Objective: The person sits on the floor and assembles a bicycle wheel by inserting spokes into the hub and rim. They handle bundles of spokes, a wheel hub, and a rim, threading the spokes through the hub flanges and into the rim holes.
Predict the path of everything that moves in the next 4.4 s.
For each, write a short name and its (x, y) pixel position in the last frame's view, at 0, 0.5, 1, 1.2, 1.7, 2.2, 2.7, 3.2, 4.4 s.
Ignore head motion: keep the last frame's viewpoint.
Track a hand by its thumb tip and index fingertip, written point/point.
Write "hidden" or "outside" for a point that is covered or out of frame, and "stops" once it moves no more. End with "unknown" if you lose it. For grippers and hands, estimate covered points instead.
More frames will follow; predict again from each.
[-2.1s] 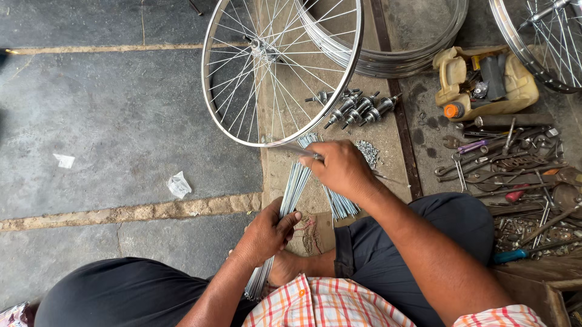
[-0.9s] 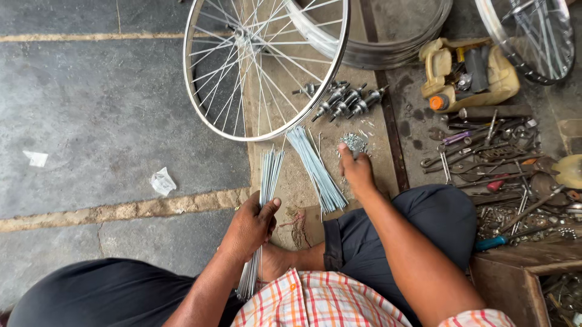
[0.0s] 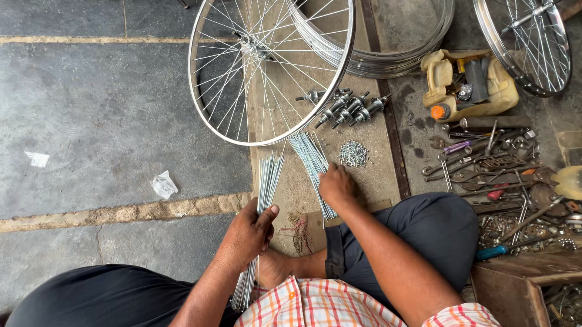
thick bundle of silver spokes: (257, 231) (257, 229) (260, 229) (257, 230) (260, 230) (263, 225) (288, 203) (295, 224) (294, 213)
loose bundle of silver spokes: (315, 169) (306, 164) (311, 166) (312, 165) (318, 155) (305, 159) stops
left hand: (277, 206)/(273, 216) (277, 203)/(272, 214) (279, 203)/(275, 215) (276, 204)/(271, 214) (280, 204)/(274, 214) (279, 202)/(276, 211) (292, 211)/(288, 189) (295, 219)/(297, 203) (313, 209)/(299, 204)
right hand: (318, 173)/(334, 160) (309, 174)/(315, 153) (310, 178)/(322, 154) (314, 176)/(323, 166) (322, 164)/(326, 153) (297, 171)/(316, 148) (274, 208)/(274, 202) (276, 230)/(269, 203) (467, 60)/(442, 65)

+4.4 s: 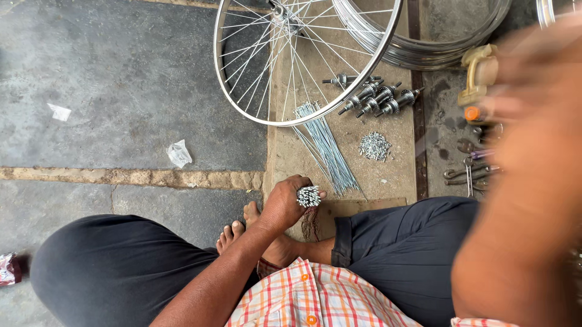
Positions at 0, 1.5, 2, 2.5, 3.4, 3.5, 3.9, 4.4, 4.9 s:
thick bundle of silver spokes: (306, 199) (308, 198) (288, 185) (254, 172) (239, 164) (255, 155) (243, 173) (92, 229) (204, 183)
left hand: (326, 197)/(312, 190) (319, 200)/(311, 185) (311, 180)/(298, 190) (258, 151)/(268, 170) (264, 174)/(265, 168) (246, 169)/(244, 139) (248, 163)/(250, 174) (92, 222)/(97, 228) (210, 176)/(189, 187)
right hand: (542, 54)/(508, 56) (466, 60)/(452, 59) (326, 118)/(327, 117) (319, 168)/(341, 142) (274, 189)/(272, 179) (271, 179)/(272, 177) (244, 200)/(250, 186) (270, 199)/(269, 187) (299, 191)/(299, 175)

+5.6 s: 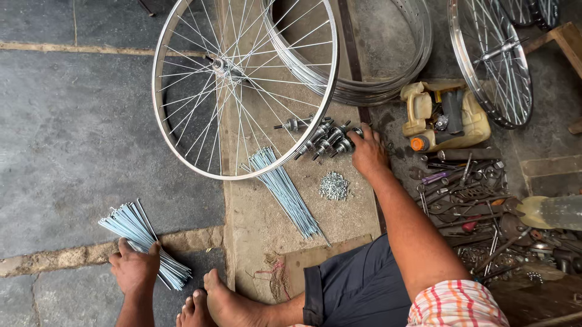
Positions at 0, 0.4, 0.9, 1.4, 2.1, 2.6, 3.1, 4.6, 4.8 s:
steel wheel hub: (350, 142) (359, 153) (300, 203) (273, 255) (166, 288) outside (22, 254) (50, 221) (72, 221)
small bunch of silver spokes: hidden hidden hidden hidden hidden hidden hidden (183, 198) (192, 173)
left hand: (161, 241)/(115, 236) (148, 236)/(111, 234) (277, 207)/(269, 201) (243, 239)/(241, 243) (178, 254)/(181, 249) (4, 258)/(19, 251) (43, 240)/(40, 235) (87, 222)/(80, 212) (104, 220)/(99, 200)
right hand: (359, 151)/(349, 133) (365, 156)/(352, 145) (309, 197)/(302, 179) (286, 247)/(275, 231) (201, 282)/(193, 261) (173, 241)/(184, 224) (153, 251)/(168, 239) (182, 203)/(176, 206) (183, 186)/(174, 182)

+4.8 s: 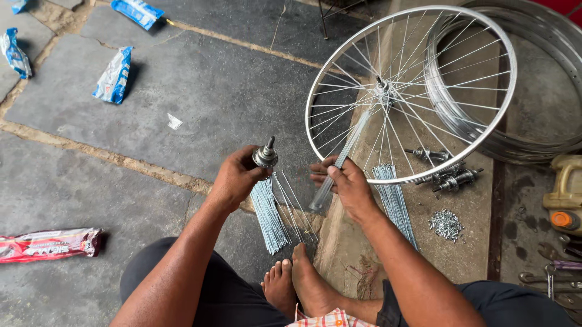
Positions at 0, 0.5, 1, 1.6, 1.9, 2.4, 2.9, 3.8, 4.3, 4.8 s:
steel wheel hub: (264, 160) (284, 178) (287, 177) (287, 170) (283, 167) (283, 170) (280, 164) (284, 170) stops
small bunch of silver spokes: (340, 160) (357, 133) (342, 131) (327, 115) (328, 112) (326, 109) (299, 158) (317, 108) (301, 153) (334, 102)
left hand: (270, 170)/(270, 155) (291, 188)/(292, 171) (292, 190)/(295, 174) (290, 183)/(290, 166) (288, 181)/(285, 163) (292, 185)/(286, 162) (290, 180)/(282, 153) (298, 186)/(289, 155) (297, 184)/(283, 153) (299, 189)/(287, 162)
right hand: (330, 167)/(323, 162) (332, 151)/(329, 142) (319, 151)/(318, 143) (318, 139)/(310, 129) (314, 137)/(309, 130) (309, 136)/(308, 128) (311, 170)/(307, 163) (301, 129)/(301, 124) (307, 165)/(307, 162) (318, 116)/(311, 117)

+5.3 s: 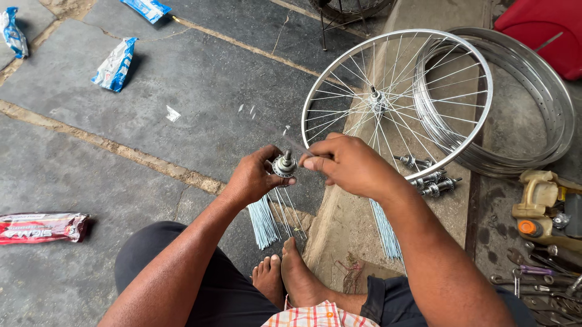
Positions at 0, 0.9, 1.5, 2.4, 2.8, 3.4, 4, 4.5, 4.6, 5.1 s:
steel wheel hub: (284, 166) (283, 167) (285, 166) (291, 164) (291, 162) (292, 162) stops
small bunch of silver spokes: (303, 150) (334, 102) (298, 131) (345, 101) (339, 100) (362, 94) (365, 91) (315, 138) (300, 146) (357, 101)
left hand: (296, 186)/(283, 160) (298, 187)/(278, 165) (298, 186)/(280, 164) (293, 175)/(281, 163) stops
right hand: (310, 160)/(309, 159) (312, 121)/(315, 118) (294, 148)/(301, 141) (324, 111)/(326, 113) (316, 115)/(319, 116) (339, 105)/(337, 104) (347, 91)/(344, 94) (306, 142)/(308, 145) (307, 160)/(304, 138) (339, 116)/(340, 114)

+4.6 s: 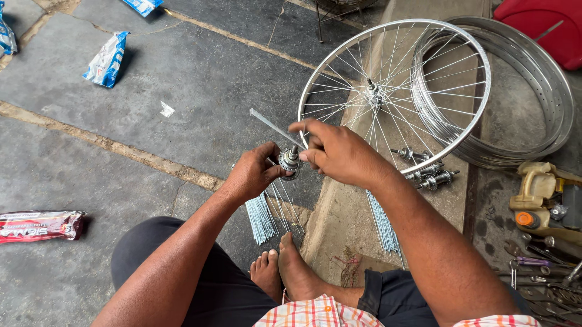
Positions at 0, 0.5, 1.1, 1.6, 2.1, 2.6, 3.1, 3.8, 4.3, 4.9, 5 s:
steel wheel hub: (290, 161) (290, 160) (286, 155) (271, 142) (281, 145) (276, 140) (284, 142) (287, 141) (282, 141) (292, 146) (292, 149)
small bunch of silver spokes: (295, 141) (351, 93) (303, 152) hidden hidden hidden hidden hidden hidden hidden hidden
few thin silver spokes: hidden hidden hidden (289, 198) (284, 208) (328, 151) (364, 108) (297, 160) (296, 196) hidden hidden
left hand: (288, 169)/(279, 161) (289, 168)/(282, 161) (280, 160)/(275, 157) (267, 150)/(262, 148) (276, 155)/(269, 154) (270, 150)/(264, 151) (279, 153)/(273, 153) (280, 150)/(274, 152) (274, 150)/(269, 152) (284, 152)/(279, 150) (282, 152)/(278, 149)
right hand: (302, 155)/(299, 132) (333, 109)/(334, 107) (293, 159)/(305, 145) (284, 206)/(296, 198) (282, 208)/(288, 206) (315, 162)/(316, 156) (329, 123)/(335, 113) (301, 174)/(302, 170) (294, 200)/(296, 196) (289, 134)/(292, 128) (294, 142)/(297, 134)

